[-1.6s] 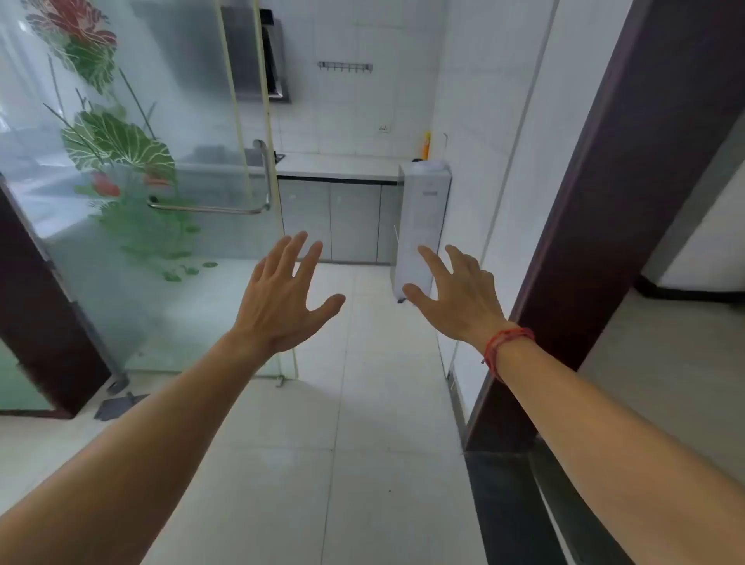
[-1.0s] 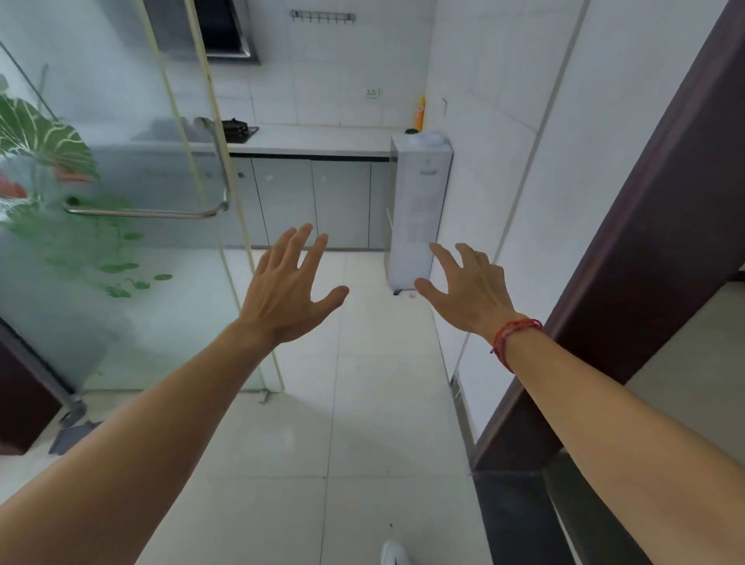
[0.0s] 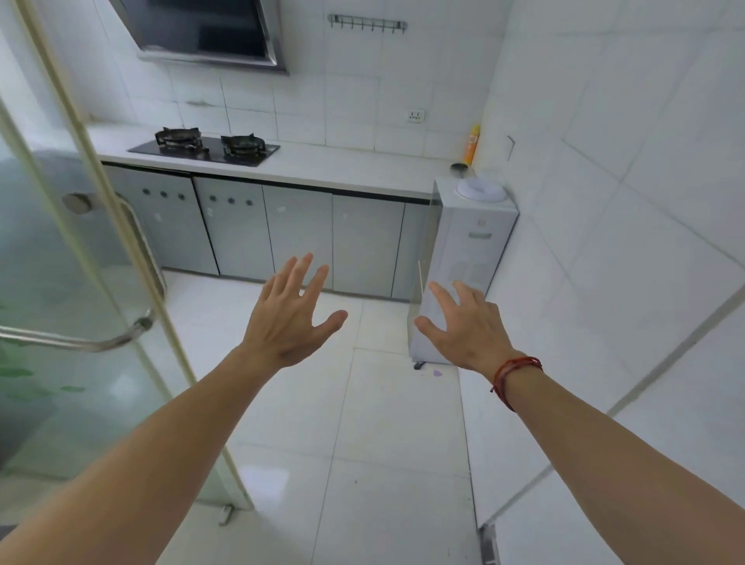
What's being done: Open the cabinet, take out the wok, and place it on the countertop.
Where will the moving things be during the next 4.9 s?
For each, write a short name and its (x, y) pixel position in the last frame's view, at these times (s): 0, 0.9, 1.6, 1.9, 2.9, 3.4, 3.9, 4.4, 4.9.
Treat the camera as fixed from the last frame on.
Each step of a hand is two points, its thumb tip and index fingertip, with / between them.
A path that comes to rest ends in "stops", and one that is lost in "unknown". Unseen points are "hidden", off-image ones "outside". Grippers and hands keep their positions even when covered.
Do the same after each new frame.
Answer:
gray cabinet door: (299, 238) (299, 238) (299, 238) (299, 238) (299, 238) (299, 238) (299, 238) (295, 230) (294, 223)
left hand: (343, 310)/(322, 269) (350, 194)/(334, 180) (329, 170)/(317, 160) (312, 163)/(303, 157) (319, 158)/(312, 156) (319, 167)/(312, 173) (319, 178)/(317, 186) (326, 182)/(327, 185) (327, 181)/(328, 185)
right hand: (420, 314)/(433, 279) (388, 204)/(395, 191) (356, 177)/(362, 168) (339, 169)/(346, 163) (343, 166)/(351, 165) (342, 172)/(350, 175) (339, 181)/(339, 185) stops

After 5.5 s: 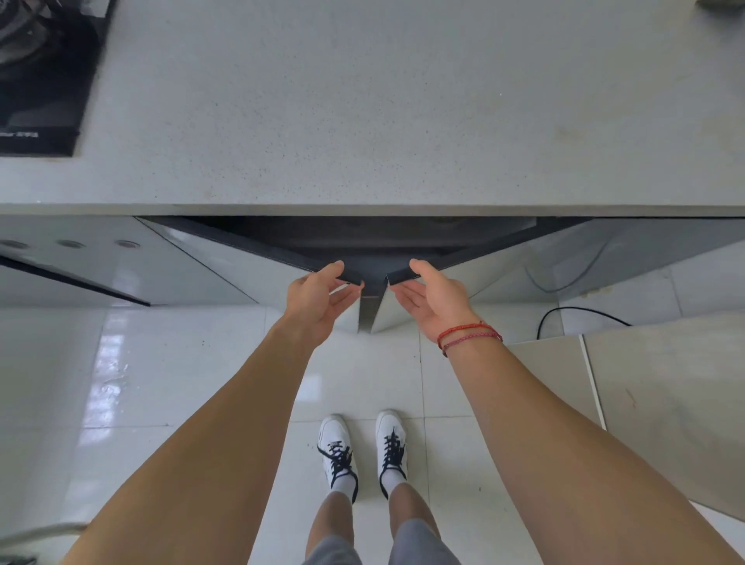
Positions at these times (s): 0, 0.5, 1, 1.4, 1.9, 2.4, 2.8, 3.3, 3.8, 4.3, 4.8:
gray cabinet door: (277, 275) (258, 295) (235, 315) (216, 328) (213, 328) (208, 329) (192, 334) stops
gray cabinet door: (468, 274) (495, 288) (496, 317) (514, 331) (521, 331) (530, 333) (532, 318) stops
left hand: (343, 265)/(338, 271) (306, 338)/(311, 340) (245, 393)/(242, 393) (192, 422)/(182, 431) (237, 421)/(186, 409) (233, 414)/(190, 406) (263, 379)/(218, 363) (346, 292)/(305, 259) (406, 290)/(380, 255) (400, 282)/(384, 264) (403, 267)/(393, 247)
right hand: (408, 265)/(412, 272) (446, 340)/(445, 340) (498, 392)/(506, 380) (571, 427)/(573, 427) (551, 429)/(581, 427) (520, 435)/(563, 408) (500, 418)/(542, 386) (488, 345)/(522, 311) (466, 306)/(492, 278) (439, 293)/(458, 272) (432, 266)/(447, 249)

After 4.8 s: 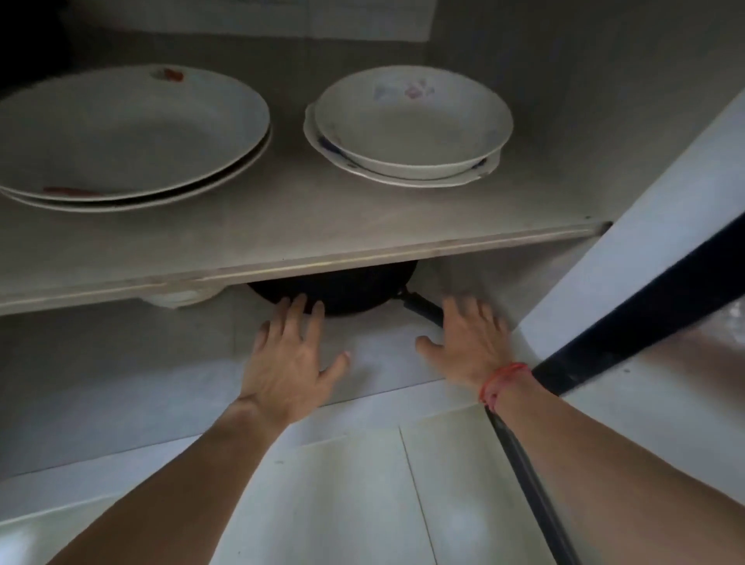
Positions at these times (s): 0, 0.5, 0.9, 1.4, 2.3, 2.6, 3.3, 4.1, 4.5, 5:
black wok: (335, 288) (335, 288) (338, 300) (337, 348) (301, 430) (279, 439) outside hidden hidden hidden
left hand: (348, 352)/(318, 310) (307, 371)/(280, 338) (267, 326)/(242, 299) (250, 303)/(229, 284) (160, 321)/(165, 329) (111, 348)/(106, 347) outside unknown
right hand: (420, 337)/(443, 294) (403, 325)/(409, 309) (395, 355)/(411, 358) (442, 405)/(456, 413) (467, 466)/(474, 461) (454, 449)/(456, 447) outside/(521, 558) unknown

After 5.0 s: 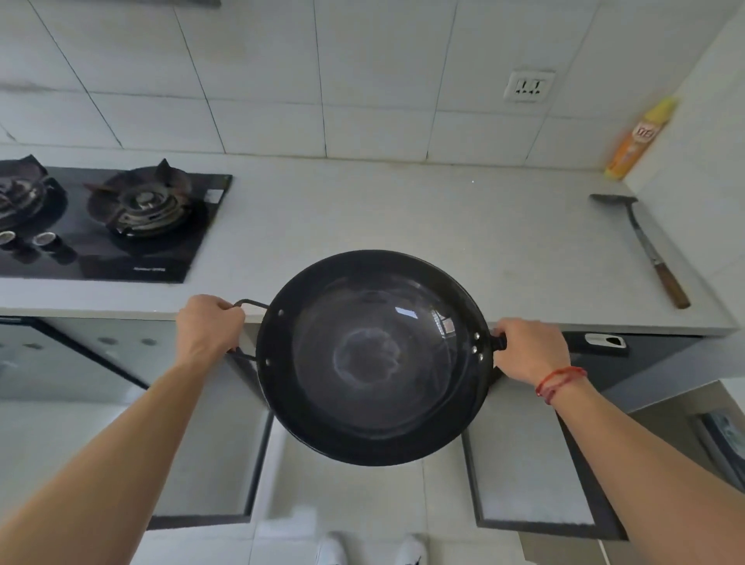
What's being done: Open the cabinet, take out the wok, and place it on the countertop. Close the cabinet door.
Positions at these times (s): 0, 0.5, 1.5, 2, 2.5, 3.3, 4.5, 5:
black wok: (374, 356) (380, 314) (380, 248) (378, 248) (379, 245) (378, 224) stops
left hand: (230, 322)/(244, 330) (243, 267)/(252, 273) (280, 202)/(282, 213) (281, 203)/(286, 214) (283, 201)/(288, 212) (298, 214)/(277, 202) (408, 315)/(378, 294) (500, 401)/(478, 362)
right hand: (496, 344)/(495, 341) (499, 283)/(488, 273) (465, 219)/(463, 217) (462, 222)/(461, 216) (462, 225)/(462, 219) (451, 218)/(465, 205) (529, 327)/(548, 301) (622, 489)/(657, 472)

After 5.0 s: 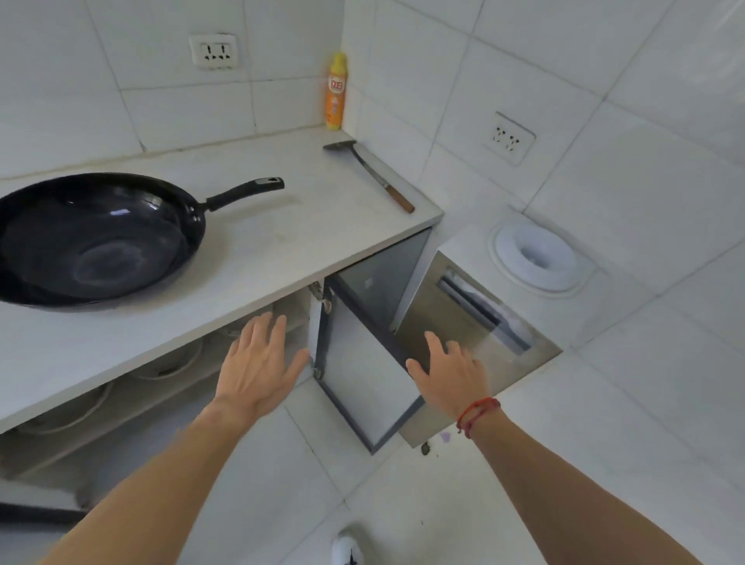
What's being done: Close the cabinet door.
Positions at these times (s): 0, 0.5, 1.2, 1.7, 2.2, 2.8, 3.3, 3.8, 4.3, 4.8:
gray cabinet door: (33, 534) (33, 534) (33, 534) (33, 534) (33, 534) (33, 534) (33, 534) outside outside (82, 495)
gray cabinet door: (363, 373) (363, 373) (364, 346) (354, 348) (323, 354) (308, 365) (302, 366) (303, 367) (299, 364) (297, 351)
left hand: (305, 349)/(279, 327) (375, 354)/(369, 336) (390, 381)/(410, 350) (363, 395)/(390, 362) (296, 411)/(320, 371) (200, 448)/(211, 396) outside outside outside (122, 474)/(122, 484)
right hand: (413, 355)/(429, 330) (432, 367)/(439, 356) (423, 378)/(424, 362) (405, 394)/(399, 389) (315, 419)/(317, 411) (276, 413)/(280, 408) (270, 409)/(273, 407) (269, 408)/(278, 402) (261, 406)/(268, 400) (246, 407)/(251, 401)

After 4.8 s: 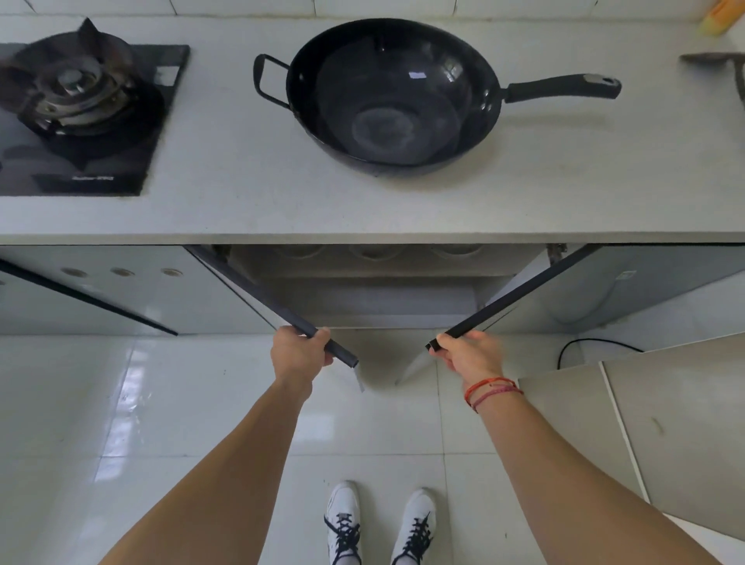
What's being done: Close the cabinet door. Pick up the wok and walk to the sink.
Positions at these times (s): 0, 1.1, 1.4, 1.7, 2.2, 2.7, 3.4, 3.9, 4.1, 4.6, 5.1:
gray cabinet door: (283, 315) (293, 288) (291, 287) (292, 286) (309, 294) stops
gray cabinet door: (503, 309) (485, 289) (482, 287) (484, 287) (465, 293) stops
left hand: (321, 330)/(318, 338) (356, 222)/(358, 240) (355, 223)/(351, 237) (356, 223)/(352, 236) (342, 231)/(344, 244) (378, 207)/(334, 181) (369, 259)/(295, 202) (306, 166)/(249, 122) (288, 116)/(241, 83) (271, 55)/(235, 58) (263, 62)/(265, 79)
right hand: (438, 339)/(444, 337) (428, 220)/(425, 249) (427, 222)/(421, 236) (428, 223)/(421, 234) (439, 223)/(441, 233) (487, 205)/(504, 187) (606, 217)/(633, 152) (560, 145)/(584, 112) (522, 108)/(547, 90) (522, 76)/(541, 87) (541, 71)/(541, 91)

